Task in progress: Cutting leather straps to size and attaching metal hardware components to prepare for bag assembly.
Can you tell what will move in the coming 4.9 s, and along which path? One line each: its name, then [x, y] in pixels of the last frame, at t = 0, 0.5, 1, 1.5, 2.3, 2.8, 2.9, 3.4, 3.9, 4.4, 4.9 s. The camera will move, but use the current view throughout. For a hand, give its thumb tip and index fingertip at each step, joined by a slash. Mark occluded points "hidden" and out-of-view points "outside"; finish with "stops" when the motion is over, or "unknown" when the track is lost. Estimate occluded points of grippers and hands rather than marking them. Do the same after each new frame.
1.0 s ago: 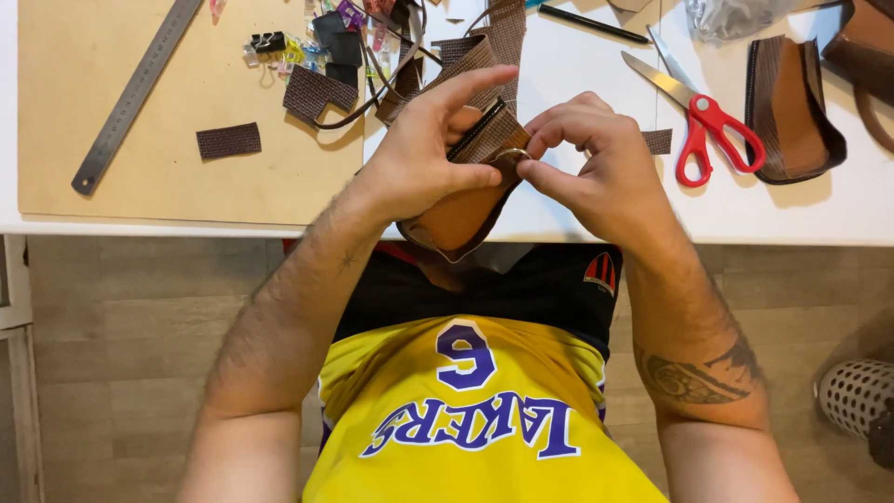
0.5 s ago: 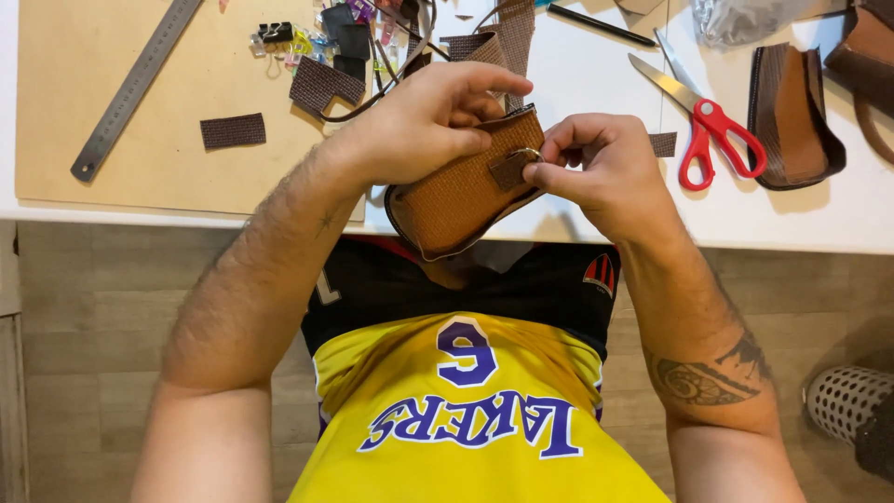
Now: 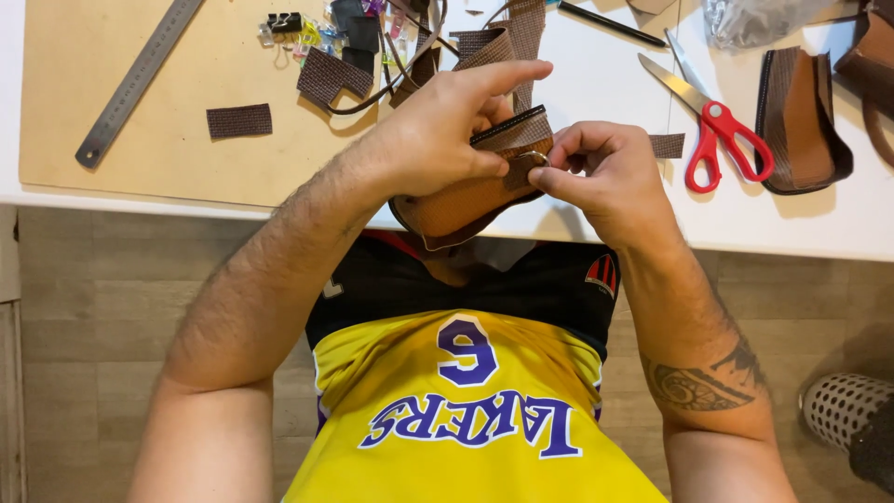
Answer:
brown leather gusset with D-ring tab: [471, 189] [466, 177] outside hidden hidden hidden hidden hidden hidden hidden hidden
red-handled scissors: [712, 112] [712, 112] [712, 112] [712, 112] [712, 112] [712, 112] [712, 112] [712, 112] [709, 114] outside hidden
left hand: [505, 171]/[549, 66] [496, 160]/[545, 53] outside unknown
right hand: [530, 173]/[551, 174] [529, 168]/[548, 165] outside unknown

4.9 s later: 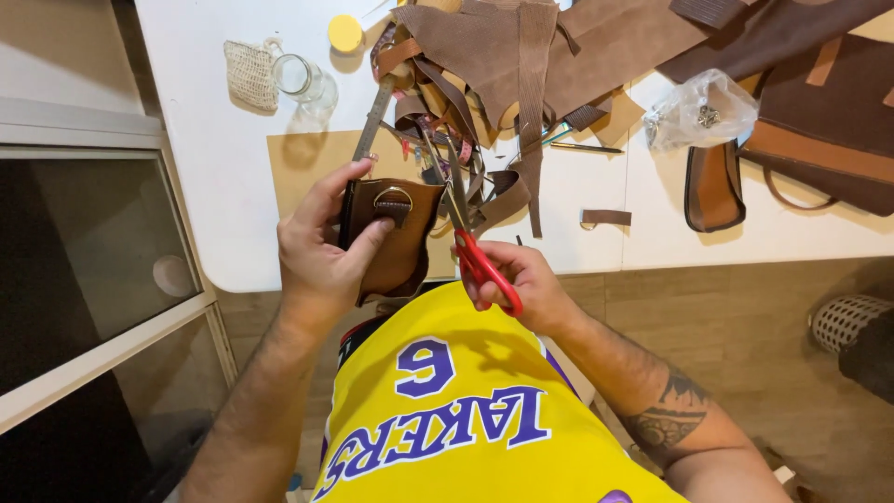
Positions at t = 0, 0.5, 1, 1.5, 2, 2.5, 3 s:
brown leather gusset with D-ring tab: [391, 238] [404, 247] [416, 252] [397, 239] [290, 243] [295, 281] [313, 283]
red-handled scissors: [464, 238] [540, 217] [556, 195] stops
narrow brown leather strip: [606, 217] [606, 217] [614, 216] [632, 219] [609, 213] stops
dark brown textured leather rectangle: [387, 239] [387, 239] [387, 239] [387, 239] [387, 239] [385, 241] [556, 232]
left hand: [389, 219]/[366, 162] [405, 232]/[385, 177] [416, 237]/[401, 186] [396, 220]/[377, 173] [281, 227]/[234, 186] [286, 262]/[243, 229] [309, 268]/[274, 229]
right hand: [481, 295]/[456, 258] [524, 258]/[537, 223] [597, 229]/[592, 213] [627, 235]/[642, 223] [513, 265]/[514, 255] [408, 255]/[389, 232] [555, 241]/[555, 224]

